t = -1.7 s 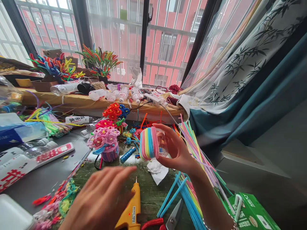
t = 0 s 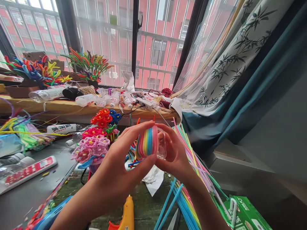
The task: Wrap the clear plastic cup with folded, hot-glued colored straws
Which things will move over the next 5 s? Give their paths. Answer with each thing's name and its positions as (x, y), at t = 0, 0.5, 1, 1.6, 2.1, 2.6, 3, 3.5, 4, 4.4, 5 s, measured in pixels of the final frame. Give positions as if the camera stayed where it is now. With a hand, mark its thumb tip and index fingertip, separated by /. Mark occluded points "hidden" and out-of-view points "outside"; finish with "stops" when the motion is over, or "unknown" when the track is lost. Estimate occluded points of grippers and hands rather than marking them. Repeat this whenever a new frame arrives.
plastic cup wrapped in rainbow straws: (151, 143) (150, 143) (149, 139) (146, 139) (148, 142) (149, 142) (150, 142) (150, 142) (151, 142) (156, 142) (159, 147)
left hand: (155, 155)/(156, 125) (154, 152)/(155, 126) (158, 146)/(152, 123) (155, 140)/(150, 127) (158, 144)/(154, 130) (159, 145)/(155, 131) (160, 146)/(156, 131) (159, 146)/(156, 130) (158, 150)/(156, 130) (160, 151)/(157, 131) (160, 162)/(158, 133)
right hand: (150, 164)/(157, 127) (159, 159)/(158, 126) (159, 150)/(158, 127) (154, 138)/(154, 135) (156, 140)/(155, 137) (158, 141)/(156, 137) (158, 141)/(158, 137) (160, 138)/(160, 137) (160, 136)/(156, 136) (166, 137)/(162, 130) (158, 163)/(162, 136)

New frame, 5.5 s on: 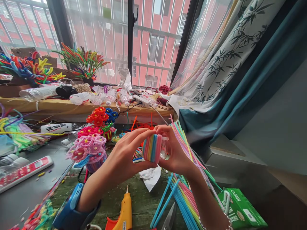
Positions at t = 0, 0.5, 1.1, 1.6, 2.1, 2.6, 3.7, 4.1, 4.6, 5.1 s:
plastic cup wrapped in rainbow straws: (154, 148) (149, 146) (147, 143) (147, 145) (149, 150) (134, 165) (132, 161) stops
pale yellow straw: hidden hidden hidden hidden hidden hidden hidden hidden (190, 198) (176, 187)
left hand: (155, 161)/(156, 133) (147, 153)/(151, 133) (147, 156)/(148, 130) (145, 153)/(146, 135) (142, 145)/(144, 147) (124, 165)/(127, 170) (158, 199)/(162, 203) (172, 204)/(174, 207) (176, 212)/(180, 215) (184, 189)/(177, 193)
right hand: (154, 160)/(157, 136) (151, 162)/(152, 133) (151, 151)/(148, 130) (151, 159)/(147, 135) (154, 167)/(143, 142) (172, 166)/(163, 150) (186, 200)/(185, 207) (195, 205)/(191, 206) (193, 199)/(192, 206) (176, 191)/(170, 192)

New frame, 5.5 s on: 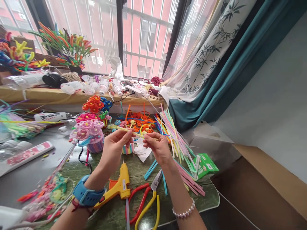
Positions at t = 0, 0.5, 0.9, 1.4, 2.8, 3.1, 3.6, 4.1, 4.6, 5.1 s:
pale yellow straw: (133, 133) (134, 142) (140, 141) (139, 145) (136, 141) (136, 141) (130, 145) (131, 148) stops
left hand: (133, 133)/(133, 134) (131, 137)/(132, 147) (138, 144)/(133, 158) (138, 145)/(134, 158) (126, 147)/(134, 144) (130, 145)/(132, 144) (131, 146)/(130, 152) (130, 149)/(132, 150) stops
right hand: (146, 136)/(146, 136) (139, 137)/(137, 139) (140, 140)/(135, 143) (141, 138)/(138, 143) (141, 135)/(139, 141) (141, 135)/(140, 141) (130, 145)/(130, 150) (132, 146)/(132, 153) (131, 150)/(132, 157) (132, 149)/(132, 157)

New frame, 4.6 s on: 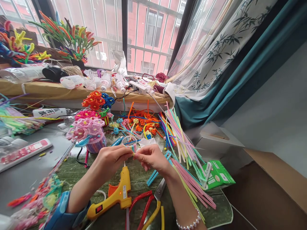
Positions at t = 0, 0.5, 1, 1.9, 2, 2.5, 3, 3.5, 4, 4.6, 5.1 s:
pale yellow straw: (133, 153) (134, 154) (134, 154) (132, 149) (132, 149) (133, 150) (134, 151) (133, 151) (139, 149) (132, 148) (129, 149)
left hand: (131, 154)/(132, 157) (130, 154)/(133, 156) (129, 154)/(133, 158) (129, 151)/(131, 156) (130, 152)/(130, 159) (135, 151)/(132, 156) (135, 153)/(134, 156) (133, 152)/(133, 155) (136, 151)/(135, 150) (128, 150)/(128, 149) (123, 150)/(122, 148)
right hand: (134, 155)/(134, 161) (134, 153)/(134, 162) (135, 155)/(134, 163) (132, 151)/(128, 157) (131, 151)/(128, 158) (133, 153)/(130, 157) (134, 154)/(131, 161) (132, 155)/(128, 158) (136, 150)/(135, 149) (136, 152)/(137, 147) (138, 152)/(135, 152)

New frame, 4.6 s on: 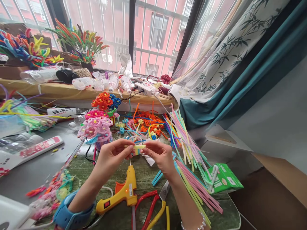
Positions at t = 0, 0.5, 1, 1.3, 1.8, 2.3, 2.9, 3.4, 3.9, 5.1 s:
pale yellow straw: (140, 147) (136, 148) (134, 149) (134, 149) (134, 150) (134, 147) (134, 148) (134, 147) (137, 145) (131, 149)
left hand: (136, 148)/(136, 147) (131, 148)/(129, 146) (130, 145)/(126, 147) (130, 148)/(128, 145) (129, 148)/(126, 150) (129, 146)/(127, 144) (130, 147)/(128, 146) (127, 147)/(125, 144) (109, 200)/(121, 184) unknown
right hand: (143, 151)/(144, 146) (145, 151)/(142, 151) (143, 152)/(141, 154) (143, 153)/(141, 154) (141, 154)/(139, 155) (143, 153)/(140, 154) (142, 153)/(140, 155) (144, 152)/(142, 154) (147, 150)/(145, 151) (142, 153)/(138, 153)

